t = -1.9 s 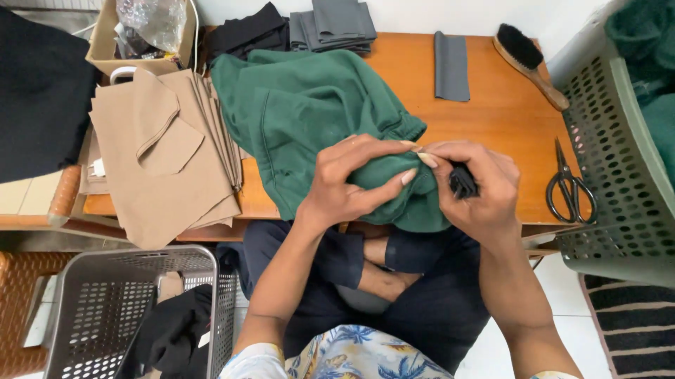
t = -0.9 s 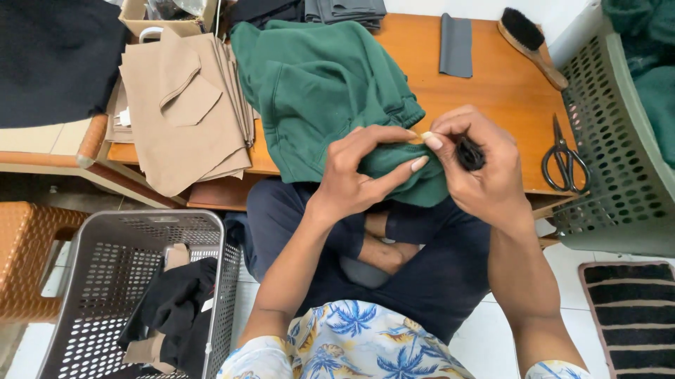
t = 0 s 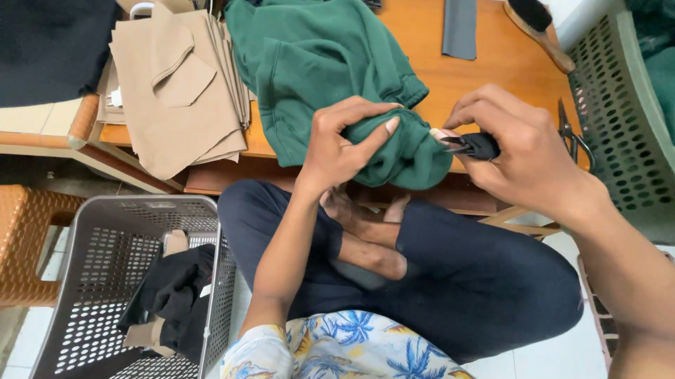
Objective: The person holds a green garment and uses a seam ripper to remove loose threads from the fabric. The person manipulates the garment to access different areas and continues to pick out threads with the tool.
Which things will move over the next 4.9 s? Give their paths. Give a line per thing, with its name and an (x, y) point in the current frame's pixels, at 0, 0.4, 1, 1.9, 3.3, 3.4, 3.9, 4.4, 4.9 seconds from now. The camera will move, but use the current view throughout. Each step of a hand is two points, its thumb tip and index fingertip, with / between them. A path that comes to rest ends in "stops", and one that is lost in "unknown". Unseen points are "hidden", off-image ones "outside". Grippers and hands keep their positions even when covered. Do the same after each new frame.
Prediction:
green garment: (335, 82) (337, 79) (318, 69) (327, 18) outside outside outside outside outside
black thread snips: (475, 146) (451, 134) (424, 115) (467, 54) outside outside outside outside outside
left hand: (395, 116)/(398, 105) (378, 115)/(383, 104) (359, 112)/(363, 94) (408, 37)/outside outside outside outside outside outside
right hand: (452, 135)/(453, 128) (422, 130)/(430, 119) (382, 124)/(380, 88) (423, 55)/(422, 41) outside outside outside outside outside

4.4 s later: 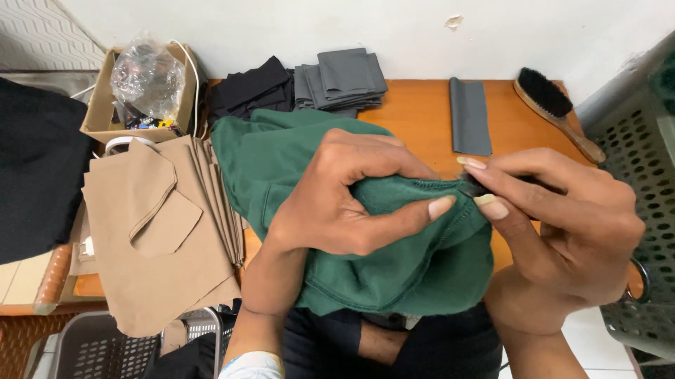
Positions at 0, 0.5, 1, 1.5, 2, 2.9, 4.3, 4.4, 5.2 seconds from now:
black thread snips: (500, 189) (513, 195) (513, 195) (515, 194) (507, 191) (499, 203) (502, 199) (510, 197) (648, 140)
left hand: (451, 204)/(435, 193) (453, 215)/(447, 202) (454, 215)/(447, 202) (449, 211)/(446, 198) (447, 210)/(445, 197) (443, 215)/(446, 200) (446, 214)/(439, 204) (446, 212)/(432, 210) (437, 207)/(424, 200)
right hand: (489, 201)/(474, 172) (485, 213)/(473, 183) (475, 210)/(468, 189) (474, 200)/(467, 185) (467, 202)/(463, 189) (465, 204)/(464, 186) (448, 203)/(446, 175) (449, 197)/(449, 180) (607, 97)/(590, 107)

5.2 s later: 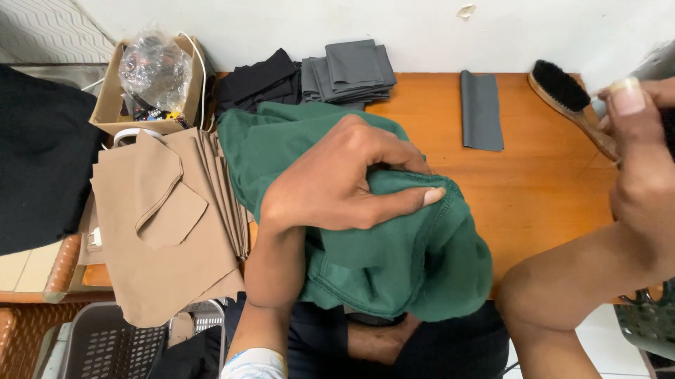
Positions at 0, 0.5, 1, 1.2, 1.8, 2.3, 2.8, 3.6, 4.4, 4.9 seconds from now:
green garment: (353, 211) (355, 206) (349, 208) (347, 207) (372, 203) (367, 206) (371, 205) (366, 206) (341, 205) (344, 214)
black thread snips: (669, 128) (564, 188) (541, 188) (547, 193) (581, 135) (548, 133) (587, 152) (593, 179) (507, 211) (498, 277)
left hand: (440, 196)/(427, 189) (442, 191)/(442, 174) (428, 204)/(440, 160) (428, 191)/(436, 143) (459, 201)/(460, 138) (425, 204)/(459, 188) (437, 190)/(457, 186) (411, 203)/(457, 201) (438, 234)/(423, 215) (421, 278)/(394, 254)
right hand: (625, 83)/(606, 94) (481, 204)/(475, 145) (481, 194)/(468, 186) (480, 192)/(465, 181) (530, 148)/(516, 167) (516, 159)/(499, 181) (525, 153)/(508, 165) (518, 178)/(502, 189) (461, 185)/(456, 203) (449, 258)/(453, 279)

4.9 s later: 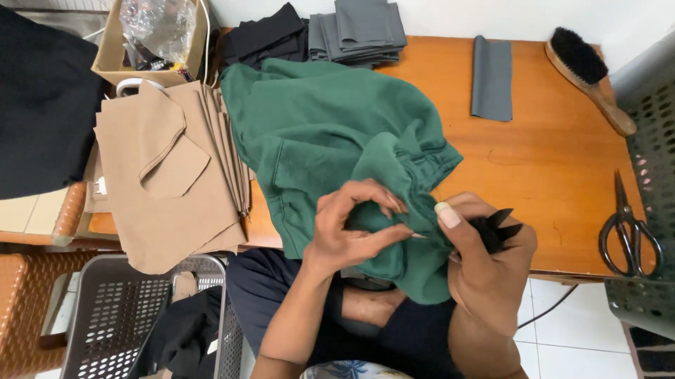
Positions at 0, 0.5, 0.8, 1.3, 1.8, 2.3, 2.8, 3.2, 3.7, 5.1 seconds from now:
black thread snips: (490, 231) (485, 240) (486, 235) (499, 225) (502, 225) (493, 238) stops
left hand: (414, 227)/(390, 203) (409, 234)/(413, 218) (415, 234)/(407, 228) (401, 242)/(414, 216) (395, 240)/(408, 220) (401, 240)/(412, 229) (402, 241)/(417, 229) (406, 245)/(416, 231) (403, 240)/(414, 229) (408, 241)/(417, 228)
right hand: (444, 211)/(446, 232) (433, 224)/(442, 247) (434, 227)/(443, 244) (437, 224)/(445, 224) (446, 217)/(447, 217) (465, 250)/(463, 220) (464, 250)/(453, 228) (466, 259)/(454, 237) (456, 247)/(451, 236) (459, 243)/(453, 234)

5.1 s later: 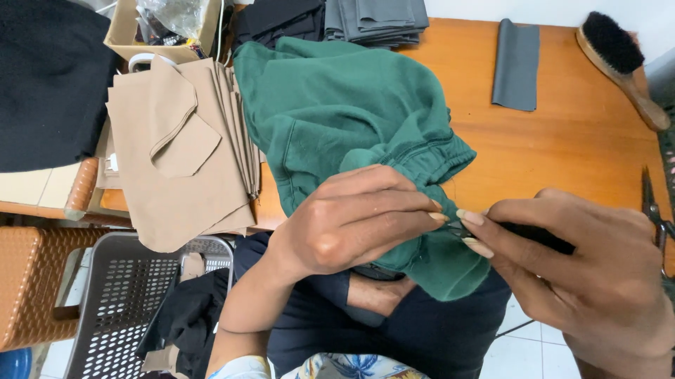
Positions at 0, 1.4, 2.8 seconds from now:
black thread snips: (515, 233) (514, 234) (555, 239)
right hand: (478, 234)/(473, 225) (478, 238)/(468, 231) (489, 205)/(499, 201)

